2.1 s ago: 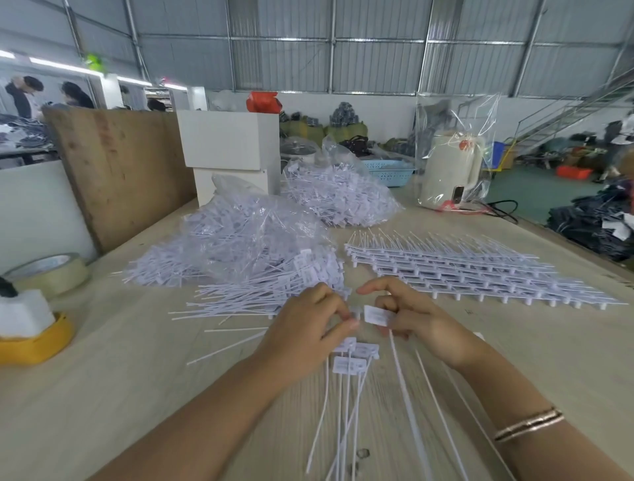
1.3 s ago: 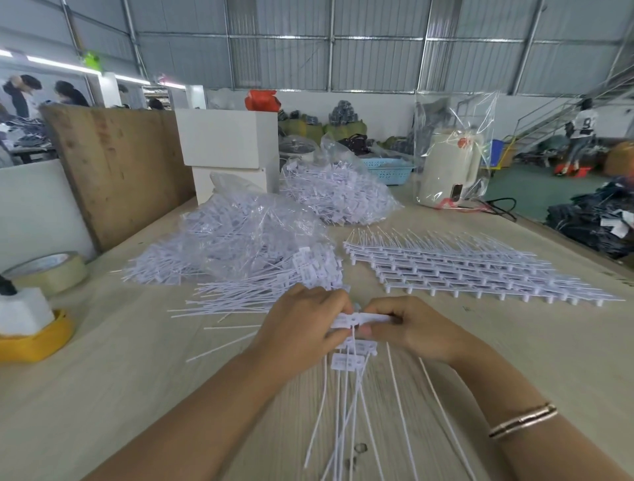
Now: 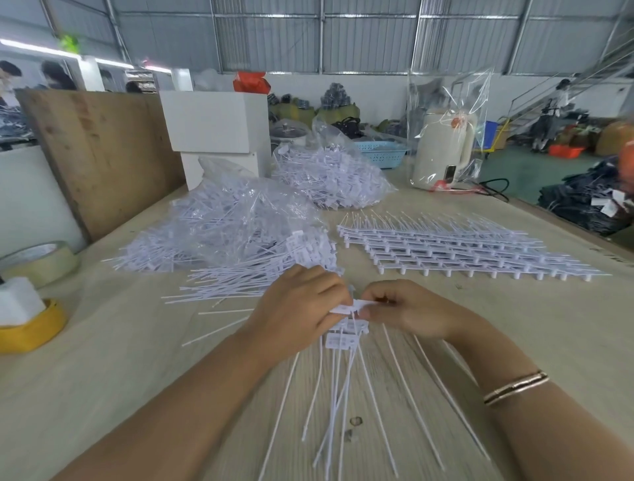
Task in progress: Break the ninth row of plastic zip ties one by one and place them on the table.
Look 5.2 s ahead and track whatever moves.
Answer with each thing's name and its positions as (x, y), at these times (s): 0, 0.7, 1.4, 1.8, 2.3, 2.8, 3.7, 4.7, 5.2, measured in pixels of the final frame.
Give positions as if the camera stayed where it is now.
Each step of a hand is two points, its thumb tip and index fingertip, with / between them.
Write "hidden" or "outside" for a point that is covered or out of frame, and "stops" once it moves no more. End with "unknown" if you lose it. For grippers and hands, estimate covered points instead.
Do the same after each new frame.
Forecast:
row of white plastic zip ties: (342, 308) (331, 287) (343, 306) (348, 302) (359, 304) (343, 287) (347, 299) (352, 282) (340, 287)
left hand: (337, 313)/(342, 304) (329, 283)/(328, 292) (351, 309)/(343, 309) (354, 303)/(353, 301) (360, 305)/(361, 301) (346, 286)/(346, 283) (339, 285)/(330, 306) (346, 273)/(346, 289) (335, 277)/(328, 276)
right hand: (354, 312)/(366, 319) (369, 275)/(364, 277) (353, 310)/(336, 271) (353, 312)/(361, 319) (361, 299)/(373, 315) (375, 277)/(381, 290) (353, 302)/(358, 313) (350, 283)/(365, 298) (334, 284)/(344, 292)

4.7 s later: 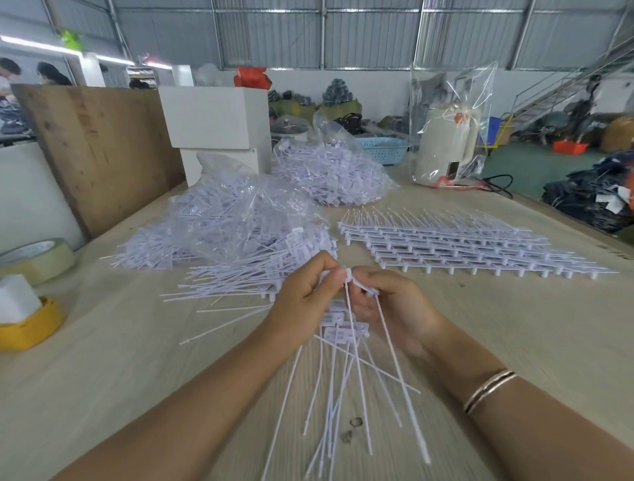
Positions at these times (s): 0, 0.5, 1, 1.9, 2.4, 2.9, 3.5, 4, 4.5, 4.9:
bunch of loose white zip ties: (340, 337) (340, 337) (330, 329) (338, 330) (331, 326) (327, 320) (325, 320) (328, 313) (323, 311) (323, 292)
left hand: (345, 270)/(345, 286) (334, 274)/(327, 274) (317, 280)/(271, 339) (329, 284)/(278, 325) (327, 308)/(312, 315) (329, 322)/(324, 306) (332, 363)/(334, 295) (327, 350)/(326, 296) (319, 326)/(310, 314) (303, 296)/(319, 276)
right hand: (349, 280)/(364, 296) (333, 282)/(343, 290) (359, 304)/(381, 335) (374, 319)/(394, 334) (348, 315)/(347, 333) (349, 332)/(368, 345) (354, 306)/(344, 307) (357, 318)/(351, 275) (332, 331)/(328, 266) (369, 272)/(370, 236)

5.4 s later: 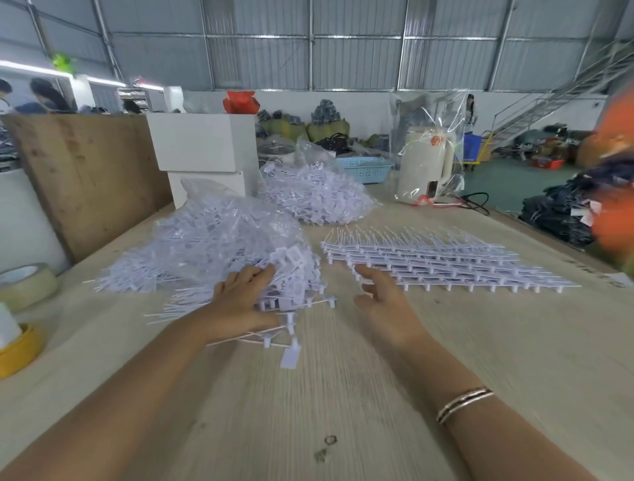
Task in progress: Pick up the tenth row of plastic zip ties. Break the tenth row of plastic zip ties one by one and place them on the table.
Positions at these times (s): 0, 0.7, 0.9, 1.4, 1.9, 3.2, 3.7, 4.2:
bunch of loose white zip ties: (277, 312) (270, 305) (263, 309) stops
row of white plastic zip ties: hidden hidden hidden (460, 281) (445, 281) (317, 335) (244, 335) (217, 348)
left hand: (287, 316)/(276, 260) (342, 318)/(328, 294) (385, 326)/(384, 330) (388, 288)/(393, 290) (379, 274)/(382, 272) (252, 209)/(260, 212) (326, 273)/(332, 300) (335, 327)/(323, 329)
right hand: (359, 292)/(351, 264) (389, 295)/(386, 282) (388, 283)/(388, 276) (400, 275)/(400, 273) (383, 266)/(382, 279) (424, 274)/(409, 279) (389, 241)/(378, 262) (342, 303)/(352, 319)

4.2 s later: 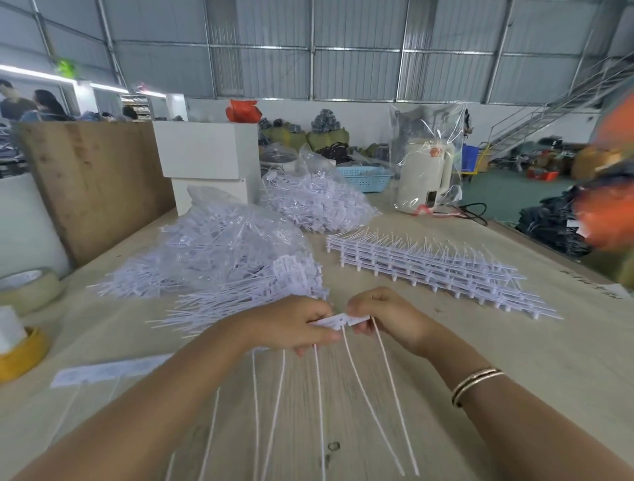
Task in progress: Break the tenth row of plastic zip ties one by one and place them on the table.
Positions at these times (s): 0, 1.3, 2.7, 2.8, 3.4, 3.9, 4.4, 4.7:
row of white plastic zip ties: (223, 354) (201, 355) (198, 358) (201, 356) (217, 352) (221, 356) (219, 359) (224, 360)
left hand: (340, 334)/(327, 336) (330, 337)/(326, 302) (319, 351)/(318, 340) (320, 347)/(313, 340) (317, 352)/(321, 331) (307, 343)/(298, 346) (318, 342)/(299, 360) (325, 336)/(306, 351)
right hand: (346, 310)/(357, 326) (333, 322)/(336, 333) (326, 334)/(344, 343) (326, 342)/(333, 338) (330, 328)/(338, 340) (314, 343)/(328, 352) (311, 338)/(314, 345) (322, 324)/(316, 338)

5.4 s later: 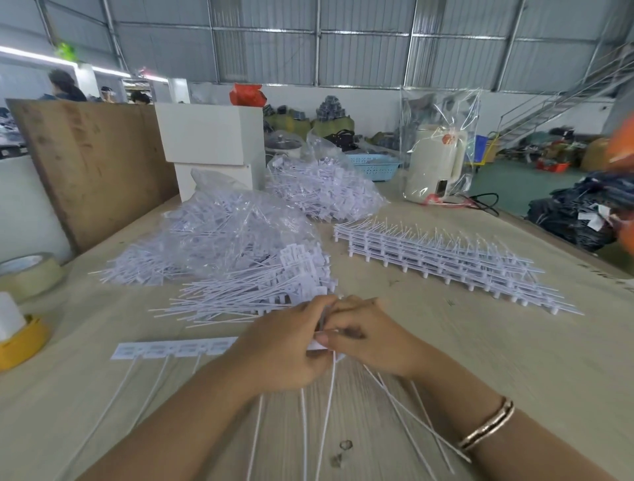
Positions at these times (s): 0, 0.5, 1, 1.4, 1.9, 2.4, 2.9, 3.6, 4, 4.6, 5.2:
row of white plastic zip ties: (228, 345) (234, 341) (225, 348) (226, 339) (238, 334) (249, 322) (231, 342) (256, 332) (280, 321) (277, 332) (268, 335)
left hand: (339, 347)/(347, 290) (314, 330)/(316, 318) (338, 339)/(325, 357) (310, 336)/(328, 298) (331, 341)/(334, 309) (323, 330)/(326, 310) (320, 326)/(319, 335) (320, 333)/(338, 285) (319, 335)/(337, 299) (328, 319)/(314, 321) (321, 327)/(329, 273)
right hand: (315, 337)/(323, 348) (314, 341)/(326, 352) (353, 296)/(352, 312) (346, 321)/(334, 296) (317, 333)/(316, 334) (317, 337)/(324, 353) (320, 322)/(325, 336) (318, 321)/(317, 330) (345, 308)/(344, 318) (325, 326)/(330, 333) (343, 295)/(341, 295)

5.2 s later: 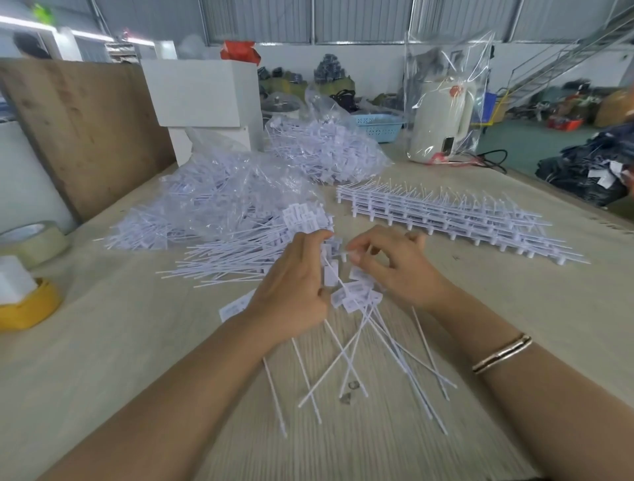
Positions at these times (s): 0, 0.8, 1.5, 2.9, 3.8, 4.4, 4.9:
row of white plastic zip ties: (272, 293) (289, 288) (291, 282) (315, 279) (332, 269) (328, 277) (318, 261)
left hand: (325, 284)/(332, 229) (339, 274)/(319, 280) (328, 274)/(310, 278) (330, 286)/(314, 295) (331, 281)/(346, 237) (333, 279)/(320, 295) (333, 270)/(324, 254)
right hand: (347, 250)/(345, 251) (330, 260)/(344, 271) (345, 255)/(347, 260) (323, 272)/(323, 286) (332, 270)/(335, 281) (323, 282)/(327, 286) (337, 273)/(353, 276)

